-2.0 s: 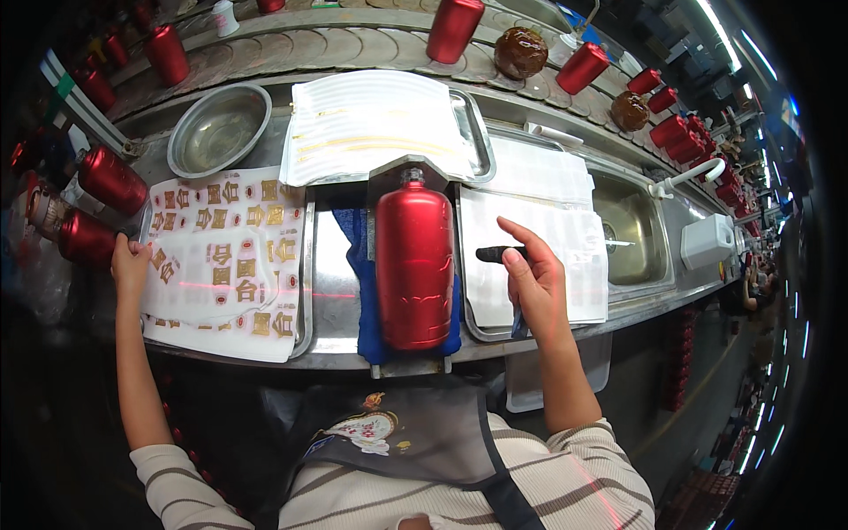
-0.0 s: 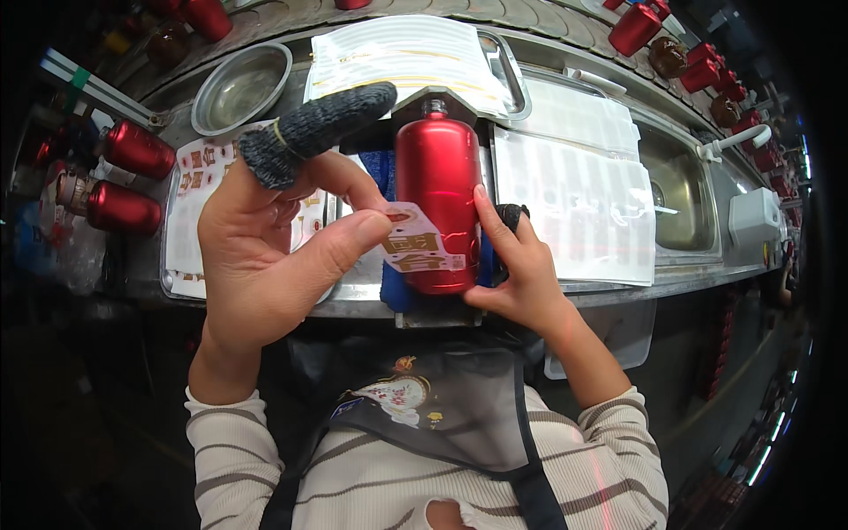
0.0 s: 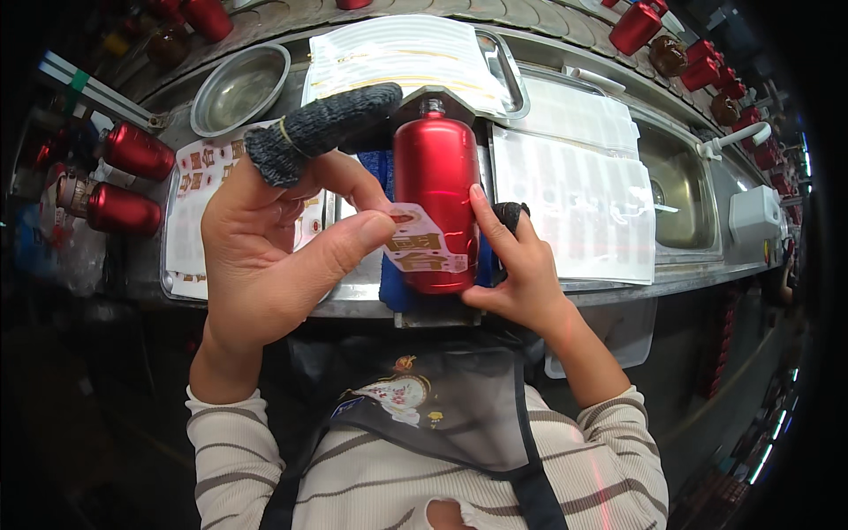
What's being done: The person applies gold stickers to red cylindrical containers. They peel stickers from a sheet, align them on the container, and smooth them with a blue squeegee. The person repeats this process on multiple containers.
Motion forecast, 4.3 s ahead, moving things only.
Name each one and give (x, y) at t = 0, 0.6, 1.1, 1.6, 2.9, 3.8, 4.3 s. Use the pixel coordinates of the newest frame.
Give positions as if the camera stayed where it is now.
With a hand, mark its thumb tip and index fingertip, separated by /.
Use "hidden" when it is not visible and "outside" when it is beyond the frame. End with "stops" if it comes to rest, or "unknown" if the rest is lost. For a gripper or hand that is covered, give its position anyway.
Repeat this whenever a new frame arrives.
gold character sticker with red seal: (420, 241) (405, 262) (347, 254) (185, 252) hidden hidden hidden
thin gold strip sticker: (385, 69) (385, 69) (385, 69) (385, 69) (385, 69) (447, 35) (493, 2)
blue squeegee: hidden hidden hidden hidden (549, 239) (509, 162) (506, 164)
left hand: (374, 234)/(359, 137) (373, 269)/(372, 161) (326, 241)/(311, 157) (192, 213)/(190, 194) (316, 101)/(290, 104) outside outside
right hand: (473, 287)/(470, 190) (468, 286)/(475, 195) (475, 283)/(486, 189) (474, 279)/(489, 189) (530, 181)/(531, 141) (498, 117)/(465, 104) (495, 119)/(466, 104)

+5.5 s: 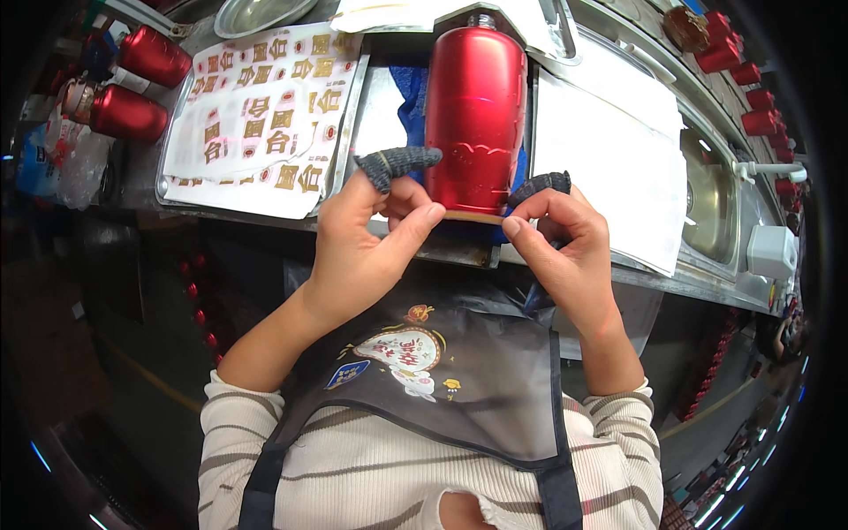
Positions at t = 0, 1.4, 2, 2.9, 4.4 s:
thin gold strip sticker: (473, 217) (484, 216) (474, 215) (483, 209) (496, 211)
blue squeegee: (537, 299) hidden (522, 290) hidden hidden
left hand: (435, 212)/(431, 164) (439, 185)/(429, 129) (454, 206)/(429, 137) (434, 248)/(451, 213) (473, 225)/(490, 209)
right hand: (510, 226)/(519, 228) (514, 219)/(528, 228) (490, 215)/(525, 225) (514, 215)/(517, 216) (523, 219)/(524, 220)

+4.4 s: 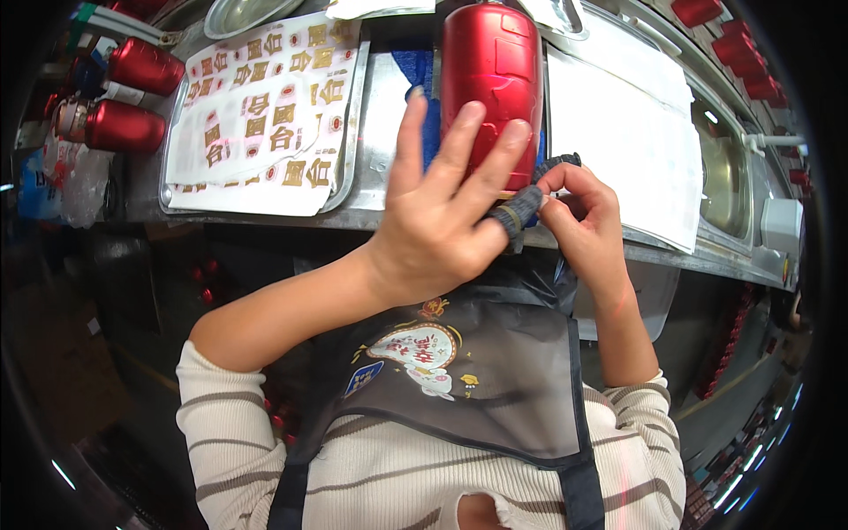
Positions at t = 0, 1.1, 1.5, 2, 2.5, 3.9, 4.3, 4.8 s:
thin gold strip sticker: (509, 195) (482, 196) (490, 201) (498, 201) (499, 199) (492, 202) (484, 199) (483, 201)
blue squeegee: hidden hidden hidden (565, 287) hidden (561, 279) (556, 279) (548, 280)
left hand: (487, 211)/(503, 192) (469, 216)/(491, 193) (465, 210)/(455, 156) (453, 225)/(452, 181) (481, 202)/(493, 153) (451, 230)/(443, 193) (487, 219)/(488, 202) (460, 228)/(452, 172)
right hand: (538, 202)/(539, 203) (542, 210)/(542, 211) (533, 205)/(538, 205) (550, 211)/(552, 215) (533, 211)/(536, 210) (535, 209)/(537, 210) (533, 207)/(535, 207) (517, 207)/(527, 210)

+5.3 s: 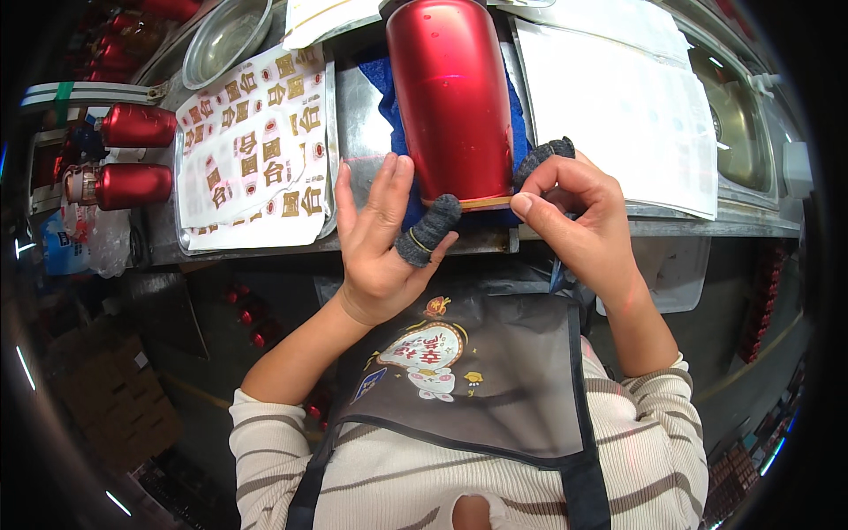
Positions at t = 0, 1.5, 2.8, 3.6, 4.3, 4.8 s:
thin gold strip sticker: (481, 203) (490, 201) (461, 200) (473, 203) (479, 210) (479, 210)
blue squeegee: (559, 276) hidden hidden hidden (676, 62) (679, 63)
left hand: (441, 231)/(439, 194) (438, 238)/(429, 204) (431, 214)/(425, 150) (457, 199)/(434, 114) (350, 142)/(285, 64) (388, 110)/(327, 36)
right hand: (517, 204)/(525, 204) (462, 204)/(511, 156) (510, 248)/(486, 227) (460, 272)/(439, 248) (668, 31)/(658, 11) (673, 30)/(661, 16)

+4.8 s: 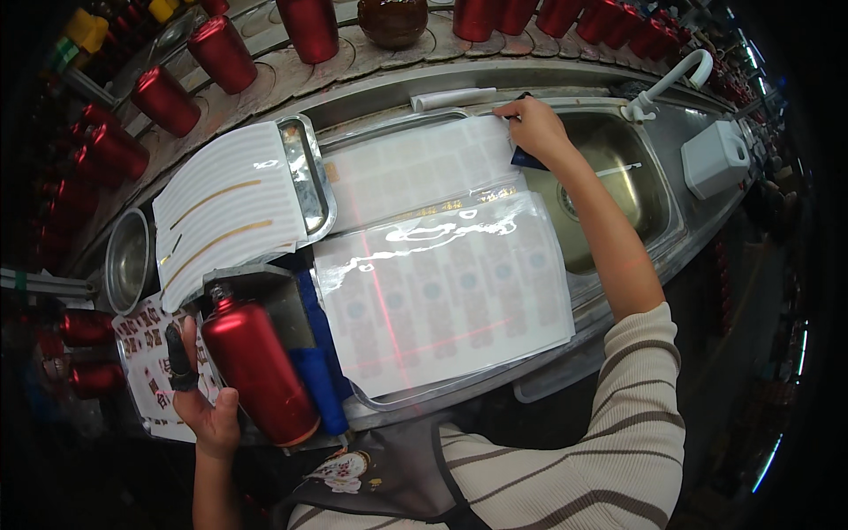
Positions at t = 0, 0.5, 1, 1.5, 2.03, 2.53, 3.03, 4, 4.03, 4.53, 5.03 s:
white translucent cover sheet: (424, 162) (422, 166) (423, 168) (418, 166) (409, 158) (407, 124) (529, 107) (557, 348) (557, 348) hidden hidden
square gold text sticker: hidden hidden hidden hidden (452, 97) (325, 55) (311, 98) (241, 381) (240, 390) (250, 368) (268, 352)
blue squeegee: (527, 158) (532, 157) (546, 158) (533, 154) (516, 178) (499, 160) (657, 146) (596, 359) (606, 351) hidden hidden
left hand: (226, 389)/(179, 328) (230, 387)/(185, 325) (225, 382)/(179, 321) (317, 159)/(314, 134) (437, 96)/(437, 81) (315, 47)/(307, 32) (321, 89)/(307, 81) (224, 376)/(210, 360) (228, 387)/(214, 372) (249, 370)/(231, 355) (252, 375)/(249, 339)
right hand: (515, 122)/(500, 111) (518, 121)/(506, 113) (513, 122)/(510, 118) (497, 112)/(501, 110) (468, 117)/(478, 114) (455, 78)/(453, 78) (660, 69)/(643, 61) (620, 346)/(619, 348) (622, 332)/(621, 332) (292, 369)/(305, 300) (272, 373)/(292, 299)

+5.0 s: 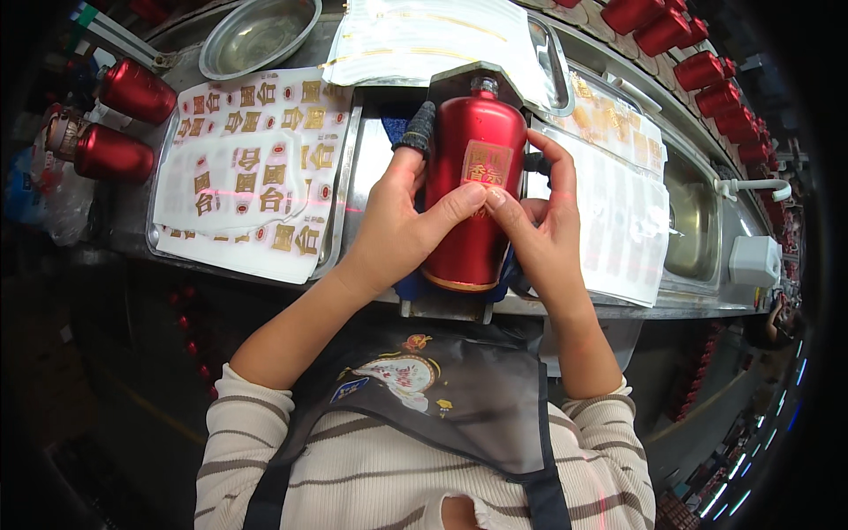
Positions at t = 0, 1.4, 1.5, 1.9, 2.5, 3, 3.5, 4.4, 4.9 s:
blue squeegee: hidden hidden hidden hidden hidden (529, 226) (515, 91) (534, 256) (549, 262)
left hand: (476, 185)/(455, 154) (477, 192)/(454, 156) (477, 195)/(455, 158) (446, 165)/(441, 132) (474, 208)/(440, 136) (480, 219)/(446, 167) (426, 188)/(444, 178) (488, 298)/(457, 173) (440, 274)/(416, 187)
right hand: (487, 196)/(524, 142) (493, 183)/(519, 137) (494, 181)/(519, 135) (510, 180)/(518, 139) (489, 199)/(519, 136) (533, 211)/(555, 172) (490, 186)/(479, 175) (539, 247)/(555, 216) (535, 205)/(539, 210)

